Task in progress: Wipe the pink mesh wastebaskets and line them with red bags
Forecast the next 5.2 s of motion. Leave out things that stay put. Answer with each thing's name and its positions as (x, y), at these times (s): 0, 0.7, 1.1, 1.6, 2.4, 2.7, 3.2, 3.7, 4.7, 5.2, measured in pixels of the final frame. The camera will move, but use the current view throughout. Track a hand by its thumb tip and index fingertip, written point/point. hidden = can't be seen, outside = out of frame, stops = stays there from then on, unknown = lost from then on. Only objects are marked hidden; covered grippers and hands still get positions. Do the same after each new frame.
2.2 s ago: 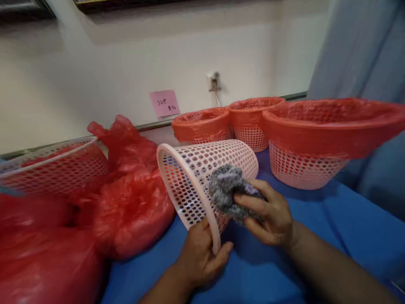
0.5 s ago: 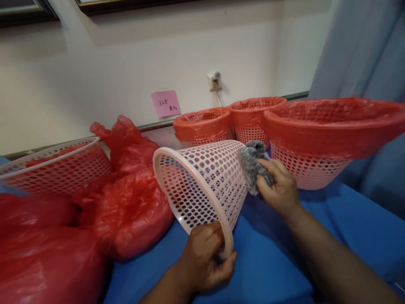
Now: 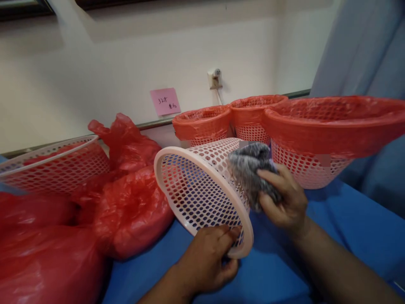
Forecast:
pink mesh wastebasket: (208, 186) (202, 190) (200, 185) (222, 199) (222, 177) (222, 175) (219, 176) (210, 173) (206, 172) (206, 172)
gray cleaning cloth: (253, 171) (246, 182) (260, 156) (296, 197) (299, 190) (274, 216) (270, 215) (265, 202) stops
left hand: (231, 260)/(242, 243) (246, 266)/(240, 228) (218, 255)/(230, 242) (150, 170)/(154, 176) (245, 186)/(246, 170) (243, 179)/(245, 168) (240, 179)/(243, 170) (240, 180)/(239, 165) (236, 179)/(234, 166) (234, 180)/(233, 167)
right hand: (263, 192)/(257, 172) (260, 207)/(249, 192) (264, 164)/(261, 153) (293, 191)/(289, 179) (294, 204)/(312, 180) (282, 220)/(273, 199) (278, 217)/(270, 198) (268, 196)/(264, 183) (271, 208)/(267, 188) (268, 207)/(264, 189)

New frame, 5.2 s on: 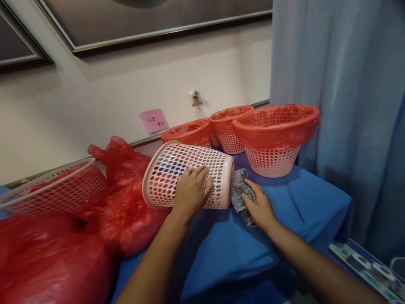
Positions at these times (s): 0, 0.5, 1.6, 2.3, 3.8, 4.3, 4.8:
gray cleaning cloth: (242, 194) (239, 195) (238, 206) (240, 184) (236, 205) (235, 188) (234, 181)
right hand: (242, 197)/(239, 183) (239, 193)/(236, 182) (238, 201)/(233, 190) (241, 185)/(239, 172) (237, 208)/(232, 192) (237, 198)/(234, 181) (236, 191)/(233, 174)

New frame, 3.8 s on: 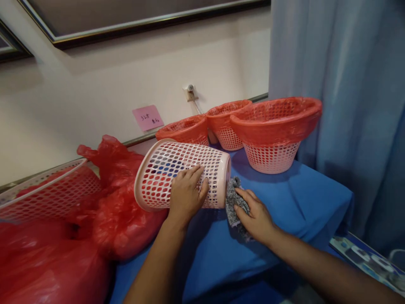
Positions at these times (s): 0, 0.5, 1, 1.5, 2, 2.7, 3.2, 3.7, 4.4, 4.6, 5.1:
gray cleaning cloth: (235, 205) (234, 188) (233, 180) (238, 166) (234, 191) (234, 181) (234, 162) (234, 186) (236, 179) (234, 170) (234, 182)
right hand: (236, 208)/(231, 192) (236, 198)/(233, 180) (235, 191)/(232, 173) (237, 173)/(238, 158) (232, 191)/(230, 178) (234, 186)/(232, 173) (234, 173)/(233, 160) (233, 199)/(230, 180) (235, 179)/(237, 166) (233, 177)/(231, 165) (232, 182)/(230, 173)

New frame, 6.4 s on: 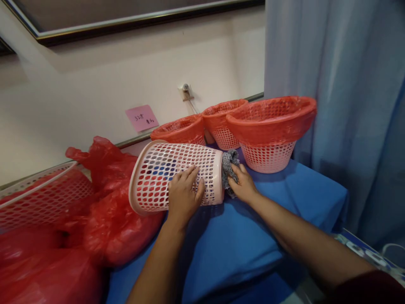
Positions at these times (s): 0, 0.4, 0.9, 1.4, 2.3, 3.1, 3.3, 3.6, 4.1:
pink mesh wastebasket: (177, 177) (177, 176) (176, 176) (178, 176) (184, 188) (191, 211) (198, 208) (183, 204) (190, 193)
gray cleaning cloth: (229, 169) (232, 199) (230, 185) (233, 190) hidden hidden hidden (247, 177) (206, 223)
left hand: (201, 179)/(200, 169) (201, 179)/(200, 169) (202, 180)/(200, 168) (151, 182)/(141, 177) (200, 235)/(208, 224) (160, 261)/(162, 247) (161, 264)/(163, 253) (154, 259)/(152, 252) (171, 235)/(162, 228)
right hand: (228, 178)/(225, 164) (228, 191)/(225, 184) (229, 184)/(225, 177) (231, 187)/(228, 177) unknown

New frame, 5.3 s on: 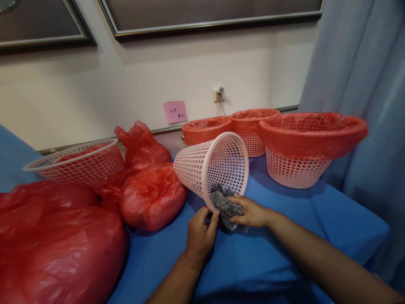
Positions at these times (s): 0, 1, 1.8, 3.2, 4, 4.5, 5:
gray cleaning cloth: (227, 207) (226, 203) (235, 187) (233, 191) (225, 199) (235, 189) (239, 184)
left hand: (218, 211)/(219, 214) (219, 211)/(219, 211) (208, 209)/(206, 213) (219, 211)/(219, 212) (219, 210)/(217, 213) (220, 212)/(219, 211) (207, 206)/(207, 207)
right hand: (232, 219)/(222, 200) (234, 216)/(222, 204) (243, 199)/(232, 189) (238, 204)/(230, 190) (229, 215)/(220, 197) (241, 203)/(233, 189) (245, 199)/(237, 185)

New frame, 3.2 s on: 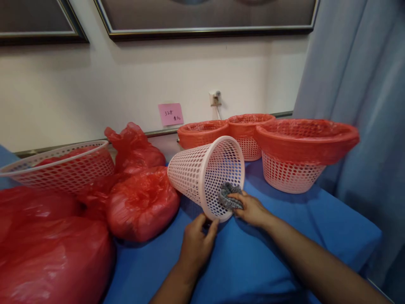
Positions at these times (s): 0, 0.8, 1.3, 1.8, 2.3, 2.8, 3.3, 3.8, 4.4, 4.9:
gray cleaning cloth: (230, 197) (222, 206) (232, 195) (236, 190) (227, 201) (224, 206) (226, 202) (231, 196) (233, 192) (227, 212)
left hand: (216, 219)/(217, 220) (216, 218)/(214, 221) (217, 220)/(216, 219) (204, 214)/(203, 216) (213, 218)/(212, 223) (220, 221)/(220, 222) (221, 222)/(222, 219) (210, 215)/(209, 219) (210, 214)/(206, 224) (199, 213)/(199, 222)
right hand: (235, 211)/(227, 196) (226, 224)/(217, 204) (239, 209)/(230, 195) (243, 205)/(234, 191) (236, 213)/(226, 197) (231, 222)/(220, 204) (235, 218)/(224, 202) (241, 208)/(231, 198) (240, 206)/(228, 195) (236, 221)/(222, 205)

